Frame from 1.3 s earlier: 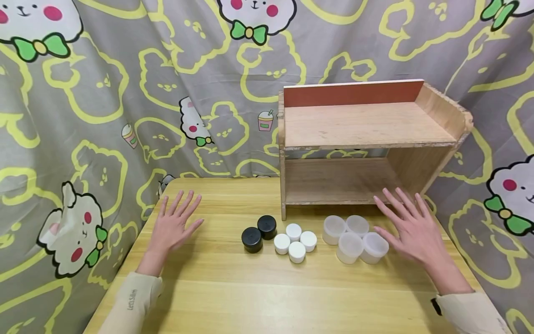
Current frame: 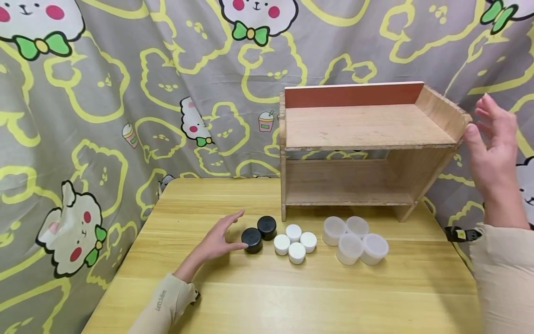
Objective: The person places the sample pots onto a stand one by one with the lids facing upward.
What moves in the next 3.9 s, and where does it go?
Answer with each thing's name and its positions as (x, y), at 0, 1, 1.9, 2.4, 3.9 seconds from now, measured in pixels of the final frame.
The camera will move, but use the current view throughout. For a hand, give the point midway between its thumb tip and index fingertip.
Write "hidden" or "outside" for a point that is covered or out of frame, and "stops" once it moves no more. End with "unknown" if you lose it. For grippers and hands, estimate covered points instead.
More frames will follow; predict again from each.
black sample pot: (252, 239) (252, 240) (253, 241) (252, 239) (251, 154)
left hand: (245, 229) (252, 240) (253, 240) (252, 238) (251, 151)
right hand: (480, 111) (465, 122) stops

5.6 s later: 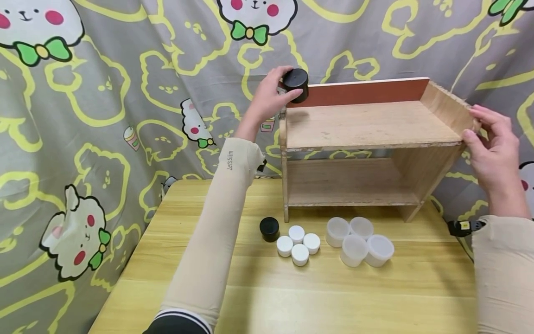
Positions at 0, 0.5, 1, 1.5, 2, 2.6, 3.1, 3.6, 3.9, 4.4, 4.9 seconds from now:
black sample pot: (296, 85) (298, 97) (299, 103) stops
left hand: (299, 78) (302, 88) (303, 93) (303, 95) (302, 94) (300, 88) (280, 98) (272, 138) (273, 173) (273, 211) (273, 226)

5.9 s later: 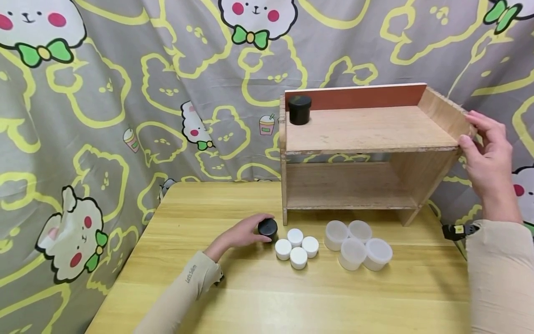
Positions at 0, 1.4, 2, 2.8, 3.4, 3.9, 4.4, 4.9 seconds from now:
black sample pot: (268, 230) (246, 169) (246, 148) (266, 111) (291, 104) (301, 110) (303, 114) (303, 118)
left hand: (273, 230) (248, 167) (249, 144) (271, 105) (296, 98) (307, 104) (310, 109) (309, 112)

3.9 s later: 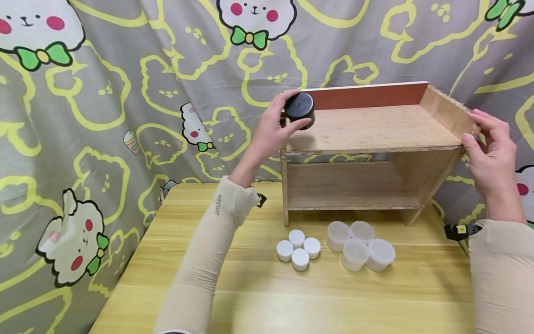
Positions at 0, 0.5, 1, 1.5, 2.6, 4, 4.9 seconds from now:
black sample pot: (300, 110) (303, 115) (303, 118) (304, 122) stops
left hand: (307, 104) (310, 109) (309, 112) (311, 116) (309, 114) (306, 112) (303, 114)

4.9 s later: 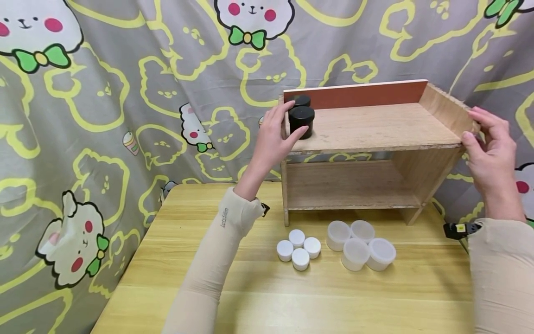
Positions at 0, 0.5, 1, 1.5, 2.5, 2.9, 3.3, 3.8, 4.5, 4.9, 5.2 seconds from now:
small white sample pot: (285, 250) (285, 250) (285, 250) (285, 250) (285, 250) (285, 250) (285, 250) (285, 249) (282, 240) (277, 223) (271, 208)
left hand: (302, 114) (296, 125) (280, 144) (274, 176) (281, 230) (284, 239) (285, 249) (288, 252) (284, 242) (278, 225) (272, 210)

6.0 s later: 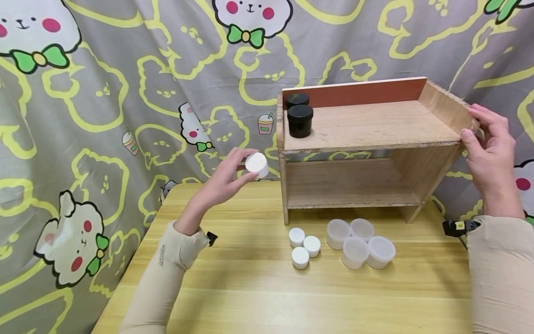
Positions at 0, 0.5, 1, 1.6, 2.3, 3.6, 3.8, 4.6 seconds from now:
small white sample pot: (257, 165) (256, 134) (270, 110) (306, 88) (319, 86) (319, 102) (318, 103) (325, 108)
left hand: (258, 164) (256, 132) (271, 107) (309, 85) (324, 82) (323, 96) (323, 96) (329, 101)

